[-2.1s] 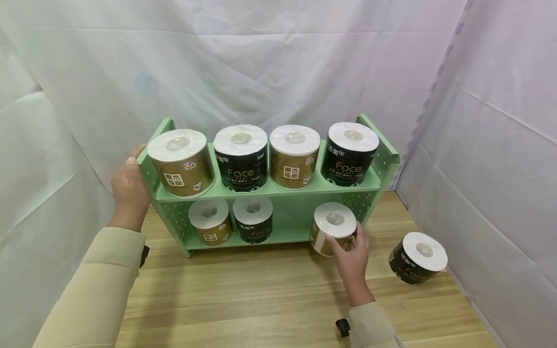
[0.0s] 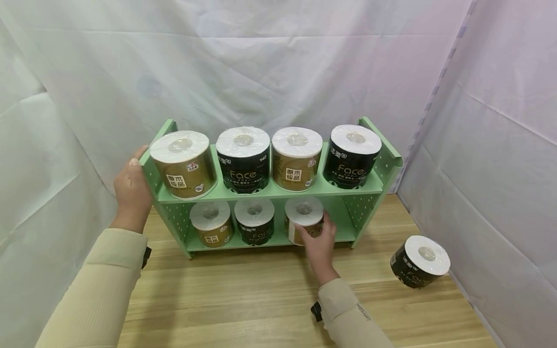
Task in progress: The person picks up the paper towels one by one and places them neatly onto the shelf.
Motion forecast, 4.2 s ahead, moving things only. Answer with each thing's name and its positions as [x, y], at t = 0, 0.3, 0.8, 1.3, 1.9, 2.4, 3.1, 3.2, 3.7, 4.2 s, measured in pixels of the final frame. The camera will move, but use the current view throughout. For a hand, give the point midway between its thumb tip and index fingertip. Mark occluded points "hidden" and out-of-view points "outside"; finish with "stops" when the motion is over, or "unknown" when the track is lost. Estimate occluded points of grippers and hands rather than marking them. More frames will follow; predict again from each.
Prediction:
right hand: [309, 218] [308, 217] [304, 217] [301, 218] [300, 220] [302, 222] [312, 228] [315, 230] [326, 238] [339, 243]

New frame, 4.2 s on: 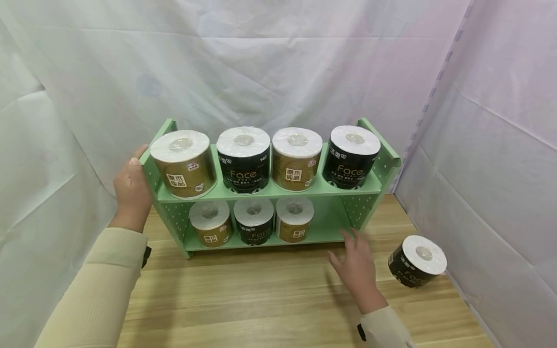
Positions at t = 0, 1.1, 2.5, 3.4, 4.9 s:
right hand: [338, 243] [383, 247] [424, 259] [429, 262] [432, 263]

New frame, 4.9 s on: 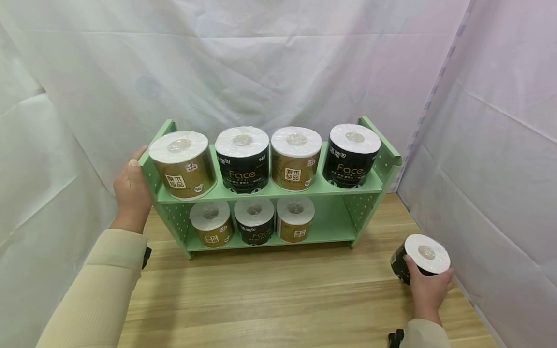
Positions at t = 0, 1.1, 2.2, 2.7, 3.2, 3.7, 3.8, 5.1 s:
black-wrapped paper roll: [420, 261] [420, 260] [414, 259] [402, 259] [390, 260] [382, 257] [381, 257] [360, 249]
right hand: [435, 263] [434, 260] [427, 258] [415, 258] [401, 260] [392, 258] [390, 258] [368, 249]

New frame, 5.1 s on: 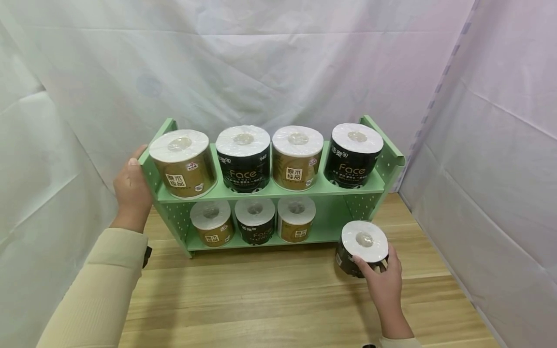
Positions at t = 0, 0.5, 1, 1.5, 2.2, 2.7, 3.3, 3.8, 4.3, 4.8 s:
black-wrapped paper roll: [361, 249] [357, 247] [354, 240] [349, 232] [344, 225] [342, 222] [341, 221] [339, 219] stops
right hand: [370, 250] [365, 246] [362, 240] [359, 232] [351, 224] [349, 222] [347, 219] [345, 218] [343, 215] [343, 212]

